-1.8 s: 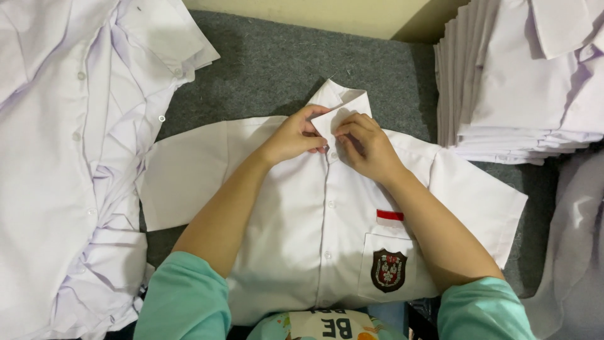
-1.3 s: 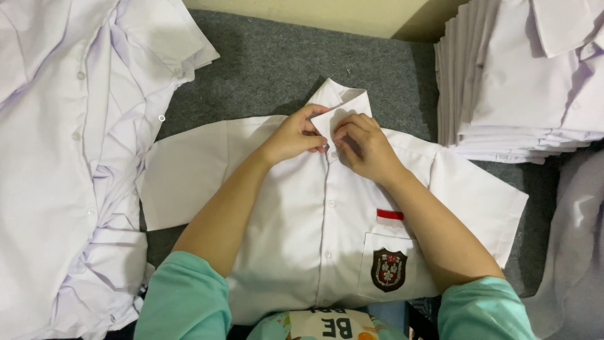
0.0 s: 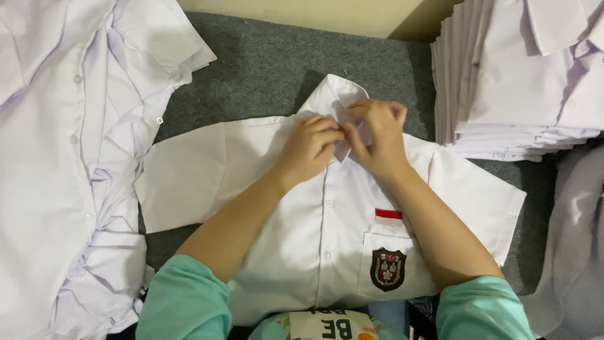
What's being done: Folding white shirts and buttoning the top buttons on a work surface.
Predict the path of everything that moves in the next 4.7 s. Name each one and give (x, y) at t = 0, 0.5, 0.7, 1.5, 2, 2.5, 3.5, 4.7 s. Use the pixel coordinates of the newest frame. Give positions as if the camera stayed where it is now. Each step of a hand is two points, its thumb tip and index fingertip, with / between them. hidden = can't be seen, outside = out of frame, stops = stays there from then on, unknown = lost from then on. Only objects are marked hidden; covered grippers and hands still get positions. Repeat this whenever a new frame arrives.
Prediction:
left hand: (331, 143)/(346, 139) (312, 110)/(308, 102) (312, 109)/(310, 104) (318, 127)/(310, 106) (301, 109)/(313, 107) (311, 122)/(314, 104) (318, 124)/(322, 105) (326, 130)/(329, 106)
right hand: (346, 124)/(349, 116) (347, 135)/(358, 123) (346, 134)/(355, 115) (338, 146)/(343, 139) (316, 167)/(320, 158) (325, 143)/(320, 136) (372, 115)/(372, 122) (333, 128)/(331, 132)

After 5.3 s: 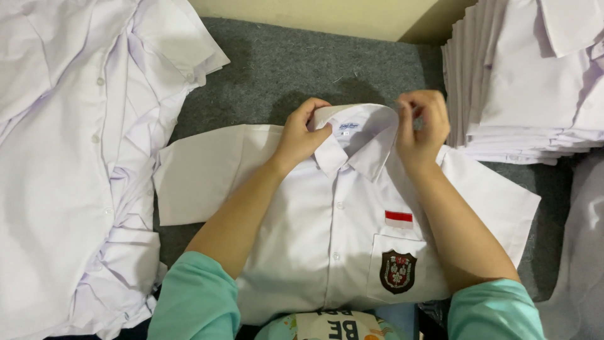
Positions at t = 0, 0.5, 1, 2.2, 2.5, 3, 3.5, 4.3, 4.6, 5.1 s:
left hand: (329, 127)/(331, 108) (331, 121)/(326, 103) (325, 131)/(331, 117) (354, 148)/(355, 126) (365, 142)/(356, 119) (367, 162)/(352, 117) (366, 157)/(359, 128) (355, 125)/(357, 131) (354, 116)/(342, 123) (357, 128)/(350, 143)
right hand: (403, 98)/(400, 99) (439, 81)/(435, 97) (355, 125)/(352, 113) (363, 164)/(374, 169) (359, 160)/(372, 156) (368, 131)/(362, 118) (373, 117)/(375, 108) (363, 134)/(356, 131) (357, 137)/(355, 140) (364, 128)/(357, 139)

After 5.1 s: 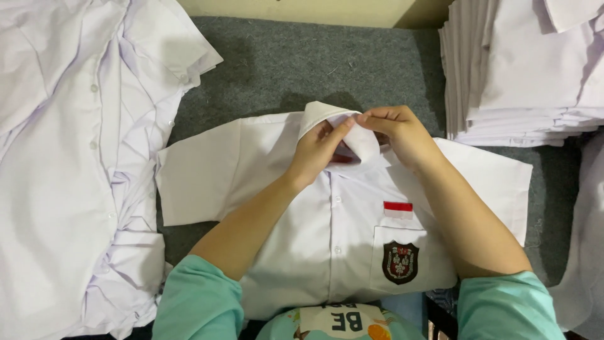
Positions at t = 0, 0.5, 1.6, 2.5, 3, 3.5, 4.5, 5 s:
left hand: (351, 119)/(346, 134) (323, 97)/(331, 114) (323, 103)/(318, 94) (317, 111)/(315, 103) (307, 102)/(308, 109) (306, 100)/(308, 107) (319, 123)/(329, 105) (344, 131)/(325, 112)
right hand: (359, 118)/(352, 129) (359, 105)/(355, 120) (366, 121)/(360, 111) (367, 107)/(366, 104) (322, 158)/(329, 158) (318, 158)/(332, 158) (346, 123)/(350, 121) (356, 111)/(364, 117)

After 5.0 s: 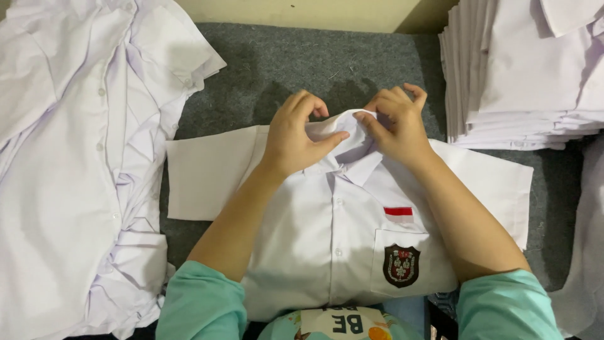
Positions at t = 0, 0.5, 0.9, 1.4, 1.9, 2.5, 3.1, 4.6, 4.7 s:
white short-sleeved shirt with pocket badge: (339, 203) (340, 203) (339, 203) (336, 190) (337, 192) stops
left hand: (345, 134)/(327, 115) (321, 118)/(323, 116) (310, 133)/(306, 136) (284, 95)/(280, 99) (324, 113)/(312, 89) (323, 115)/(314, 112) (309, 105)/(309, 100) (352, 131)/(347, 135) (354, 129)/(347, 136)
right hand: (357, 114)/(366, 121) (358, 105)/(356, 110) (397, 139)/(382, 132) (407, 108)/(405, 105) (367, 106)/(371, 102) (372, 117)/(375, 116) (368, 111)/(367, 105) (358, 124)/(370, 139) (358, 122)/(367, 139)

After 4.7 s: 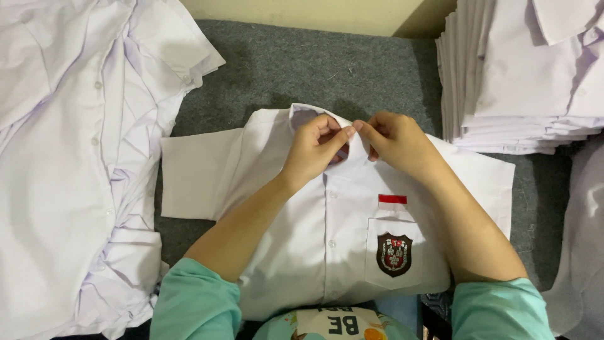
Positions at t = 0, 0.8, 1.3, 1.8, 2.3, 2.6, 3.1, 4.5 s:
left hand: (352, 130)/(345, 137) (349, 125)/(349, 124) (291, 114)/(288, 110) (289, 106)/(288, 99) (326, 122)/(316, 91) (329, 125)/(316, 91) (307, 98)/(308, 91) (321, 108)/(322, 106)
right hand: (357, 124)/(365, 141) (369, 108)/(371, 116) (375, 138)/(381, 134) (389, 114)/(400, 110) (341, 121)/(356, 95) (343, 118)/(357, 94) (360, 105)/(362, 97) (366, 114)/(370, 116)

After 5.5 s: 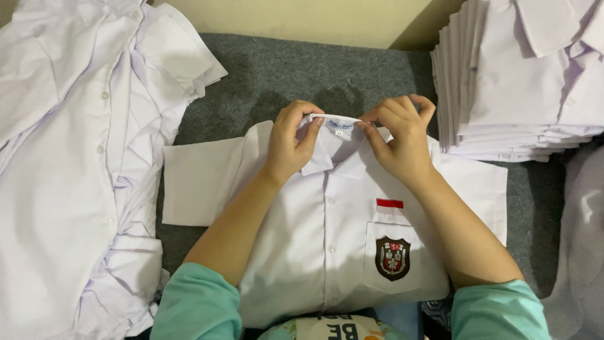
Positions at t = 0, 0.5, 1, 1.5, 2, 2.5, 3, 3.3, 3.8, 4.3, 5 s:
left hand: (321, 118)/(321, 115) (298, 112)/(303, 106) (290, 113)/(289, 112) (301, 120)/(308, 112) (313, 130)/(316, 105) (319, 139)/(317, 109) (320, 141)/(318, 113) (306, 126)/(304, 106) (300, 114)/(291, 108) (314, 141)/(313, 129) (310, 159)/(319, 128)
right hand: (359, 122)/(363, 126) (381, 103)/(377, 122) (380, 113)/(384, 116) (371, 113)/(375, 112) (321, 164)/(315, 151) (339, 138)/(359, 102) (338, 139)/(353, 106) (366, 124)/(365, 112) (328, 149)/(327, 142) (327, 146)/(325, 135) (327, 142)/(328, 140)

